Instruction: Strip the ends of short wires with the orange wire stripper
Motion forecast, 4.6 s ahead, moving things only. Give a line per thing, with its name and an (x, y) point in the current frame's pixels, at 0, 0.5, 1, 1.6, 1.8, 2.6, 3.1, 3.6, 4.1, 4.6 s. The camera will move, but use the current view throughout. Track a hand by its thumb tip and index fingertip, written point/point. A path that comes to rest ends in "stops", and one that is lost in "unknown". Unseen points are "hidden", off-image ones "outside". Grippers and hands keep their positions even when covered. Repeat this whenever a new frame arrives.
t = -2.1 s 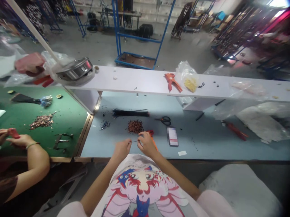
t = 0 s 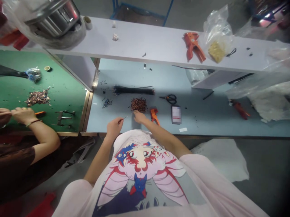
orange wire stripper: (154, 115) (154, 115) (154, 115) (154, 115) (154, 115) (152, 116) (146, 120) (144, 125) (145, 126) (145, 129)
short black wire: (124, 118) (127, 120) (120, 120) (121, 120) (120, 119) (127, 114) (128, 114) (128, 117) (129, 118) (130, 120)
left hand: (123, 121)/(123, 120) (127, 122)/(126, 124) (123, 121)/(121, 123) (122, 120)/(121, 123) (122, 120)/(121, 123) (129, 117)/(129, 116) (127, 118)/(126, 117) (127, 119)/(127, 119) (126, 121)/(127, 122) (127, 123)/(127, 123)
right hand: (135, 118)/(133, 113) (149, 111)/(148, 110) (148, 96)/(151, 90) (147, 93)/(150, 92) (150, 97)/(153, 94) (154, 121)/(150, 119) (146, 132)/(142, 122) (146, 136)/(139, 127) (147, 138)/(140, 128) (146, 141)/(140, 131)

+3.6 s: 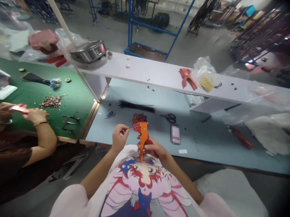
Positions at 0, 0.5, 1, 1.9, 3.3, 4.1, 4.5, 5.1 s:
orange wire stripper: (144, 136) (144, 137) (144, 138) (144, 137) (144, 142) (144, 142) (144, 141) (144, 132)
short black wire: (130, 128) (130, 128) (131, 130) (130, 130) (136, 134) (123, 125) (124, 125) (131, 127)
left hand: (128, 129)/(128, 129) (127, 131)/(128, 131) (127, 132)/(128, 133) (130, 132)/(130, 132) (133, 135)/(134, 136) (120, 130)/(119, 130) (124, 130)/(122, 130) (130, 132)/(128, 132)
right hand: (144, 148)/(139, 138) (145, 149)/(139, 140) (143, 152)/(139, 142) (139, 146)/(142, 144) (141, 135)/(139, 133) (148, 127)/(146, 124) (147, 147)/(149, 138) (148, 136)/(143, 134)

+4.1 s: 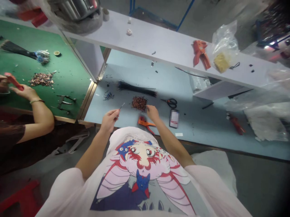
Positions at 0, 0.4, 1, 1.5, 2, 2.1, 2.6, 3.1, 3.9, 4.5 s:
orange wire stripper: (145, 124) (143, 123) (145, 111) (152, 108) (142, 108) (142, 108) (144, 114) (146, 116) (145, 116) (142, 116)
short black wire: (121, 107) (123, 107) (130, 109) (132, 109) (134, 110) (135, 111) (139, 117) stops
left hand: (119, 111)/(118, 111) (123, 111)/(121, 112) (129, 113)/(127, 113) (130, 112)/(129, 111) (131, 112)/(131, 112) (131, 113)/(132, 113) (137, 118)/(139, 120) stops
right hand: (148, 110)/(146, 107) (145, 129)/(148, 121) (147, 119)/(143, 117) (144, 114)/(135, 114) (145, 115)/(136, 116) (145, 116)/(136, 117) (147, 119)/(139, 123) (148, 121)/(143, 126) (147, 118)/(141, 123) (147, 119)/(139, 123)

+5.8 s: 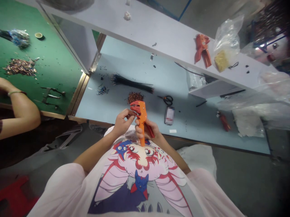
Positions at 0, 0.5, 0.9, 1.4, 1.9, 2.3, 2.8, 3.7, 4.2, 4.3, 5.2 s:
orange wire stripper: (142, 117) (142, 116) (141, 113) (147, 113) (148, 117) (148, 115) (145, 119) (145, 117) (146, 118) (147, 118) (144, 118)
short black wire: (135, 115) (137, 115) (135, 112) (126, 111) (127, 110) (129, 111) stops
left hand: (134, 116)/(136, 116) (135, 116)/(137, 115) (135, 113)/(135, 113) (128, 112)/(126, 112) (129, 112)/(127, 111) (128, 112)/(128, 112) (131, 113)/(132, 114) (128, 114)/(128, 115) stops
right hand: (143, 118)/(137, 123) (141, 118)/(138, 122) (140, 112)/(139, 119) (143, 115)/(143, 117) (146, 121)/(146, 120) (148, 124)/(143, 122) (144, 129)/(141, 127) (142, 126)/(146, 130) (146, 127)/(143, 127) (146, 128)/(142, 128) (142, 127)/(143, 131)

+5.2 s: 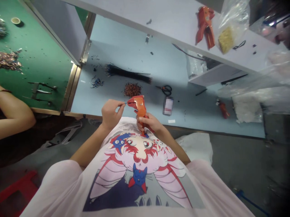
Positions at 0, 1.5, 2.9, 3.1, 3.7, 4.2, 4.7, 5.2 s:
orange wire stripper: (141, 110) (151, 99) (138, 105) (136, 106) (134, 109) (134, 108) (132, 106) (145, 99)
short black wire: (126, 103) (134, 112) (124, 100) (127, 102) (125, 104) (125, 103) (123, 101) (123, 104)
left hand: (125, 105)/(124, 106) (131, 114)/(132, 113) (123, 103)/(123, 102) (124, 104)/(124, 103) (124, 105)/(126, 104) (123, 105)/(125, 104) (123, 103)/(123, 102) (125, 106)/(125, 104)
right hand: (138, 119)/(141, 122) (138, 111)/(140, 110) (142, 120)/(137, 117) (142, 121)/(136, 118) (139, 121)/(137, 121) (135, 118)/(140, 121) (138, 114)/(135, 115) (142, 107)/(145, 106)

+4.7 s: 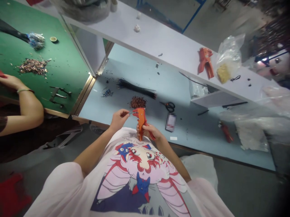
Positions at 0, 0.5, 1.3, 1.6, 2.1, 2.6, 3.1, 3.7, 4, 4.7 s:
orange wire stripper: (142, 121) (151, 114) hidden hidden (145, 126) (145, 126) (145, 126) (151, 122) (155, 119) (143, 119)
short black wire: (130, 113) (130, 115) (137, 122) (136, 122) (123, 122) (126, 116) (134, 120) (133, 117) stops
left hand: (130, 115)/(130, 113) (131, 118)/(131, 116) (134, 123)/(136, 124) (133, 123)/(134, 124) (123, 123)/(124, 124) (127, 118)/(126, 117) (136, 122)/(135, 123) (133, 119)/(132, 118) stops
right hand: (143, 127)/(139, 127) (146, 121)/(149, 120) (140, 124)/(140, 121) (139, 123)/(139, 123) (154, 117)/(152, 118) (140, 112)/(140, 109) (136, 119)/(137, 120) (147, 127)/(152, 123) (154, 123)/(151, 120) (145, 121)/(135, 125)

